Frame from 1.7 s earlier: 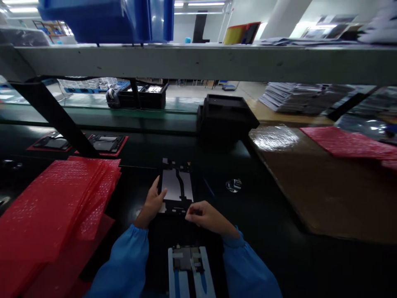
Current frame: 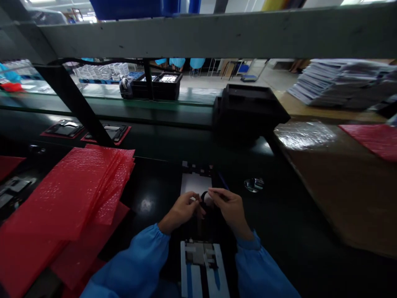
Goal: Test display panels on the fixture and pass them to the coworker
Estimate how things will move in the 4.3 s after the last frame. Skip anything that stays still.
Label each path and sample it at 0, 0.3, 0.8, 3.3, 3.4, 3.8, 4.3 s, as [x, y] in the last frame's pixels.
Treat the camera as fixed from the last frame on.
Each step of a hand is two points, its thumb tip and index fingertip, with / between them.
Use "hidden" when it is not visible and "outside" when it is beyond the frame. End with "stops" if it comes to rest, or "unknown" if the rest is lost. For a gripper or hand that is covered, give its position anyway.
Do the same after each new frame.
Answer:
tablet display panel: [197, 187] [197, 187] [197, 187] [178, 187] [176, 187] [180, 185] [181, 183]
left hand: [204, 200]/[201, 200] [209, 204]/[204, 208] [212, 202]/[206, 207] [189, 207]/[189, 194] [186, 205]/[186, 200] [182, 204]/[188, 208] [182, 205]/[188, 206]
right hand: [208, 191]/[205, 189] [209, 190]/[203, 189] [202, 195]/[204, 196] [208, 234]/[208, 228] [213, 254]/[208, 248] [220, 280]/[209, 269] [216, 287]/[209, 281]

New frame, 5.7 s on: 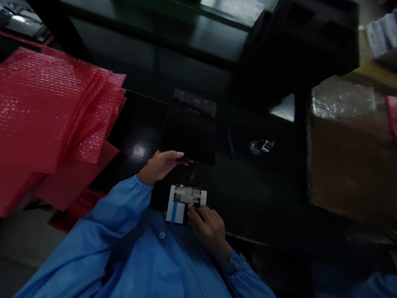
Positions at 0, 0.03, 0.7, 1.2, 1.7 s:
tablet display panel: [190, 127] [191, 127] [200, 117] [205, 125] hidden
left hand: [183, 153]/[188, 156] [183, 153]/[189, 156] [185, 167]/[191, 159] [189, 171]/[195, 159] unknown
right hand: [192, 212]/[187, 205] [191, 212]/[186, 205] [205, 166]/[196, 156] [214, 141]/[210, 129] [187, 139]/[211, 107]

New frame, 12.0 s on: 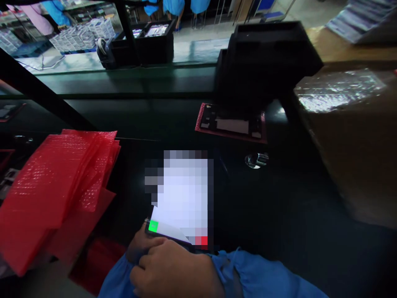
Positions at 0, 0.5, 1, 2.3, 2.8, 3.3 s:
tablet display panel: [181, 200] [180, 196] [179, 190] [171, 185] [170, 184] [183, 200]

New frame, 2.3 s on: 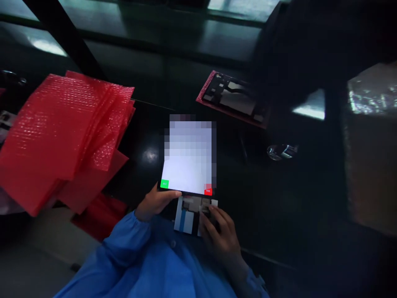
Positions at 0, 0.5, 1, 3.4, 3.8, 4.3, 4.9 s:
tablet display panel: [189, 158] [189, 158] [199, 176] [200, 147] [199, 144] stops
blue pen: [244, 149] [244, 149] [244, 149] [244, 149] [241, 138] [246, 168] [259, 169]
left hand: [182, 193]/[182, 173] [184, 193]/[185, 172] [184, 212]/[183, 181] [190, 131]/[189, 133] [188, 136]/[184, 132] [186, 138]/[183, 132] [185, 138]/[183, 132]
right hand: [204, 221]/[200, 214] [202, 220]/[197, 216] [221, 186]/[219, 175] [230, 147]/[223, 152] [239, 146]/[237, 155] [228, 153]/[230, 166] [241, 152]/[240, 165]

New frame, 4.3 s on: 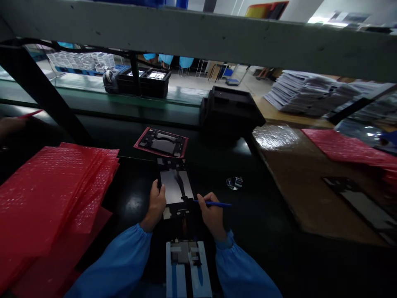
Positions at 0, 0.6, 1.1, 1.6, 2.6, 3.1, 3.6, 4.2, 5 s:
tablet display panel: [176, 187] [175, 188] [184, 215] [189, 219] hidden [253, 201] [210, 147] [199, 147] [199, 147]
blue pen: [214, 204] [223, 203] [215, 189] stops
red bubble wrap sheet: [40, 197] [40, 197] [40, 197] [57, 212] hidden [226, 204] [207, 150] [202, 152] [202, 152]
left hand: [165, 184]/[162, 179] [164, 184]/[162, 179] [176, 194]/[171, 180] unknown
right hand: [198, 193]/[204, 204] [207, 190]/[210, 202] [201, 193]/[201, 193] [198, 194]/[198, 193] [213, 197]/[208, 194] [239, 189]/[233, 184] [249, 187]/[243, 185] [250, 149]/[247, 157] unknown

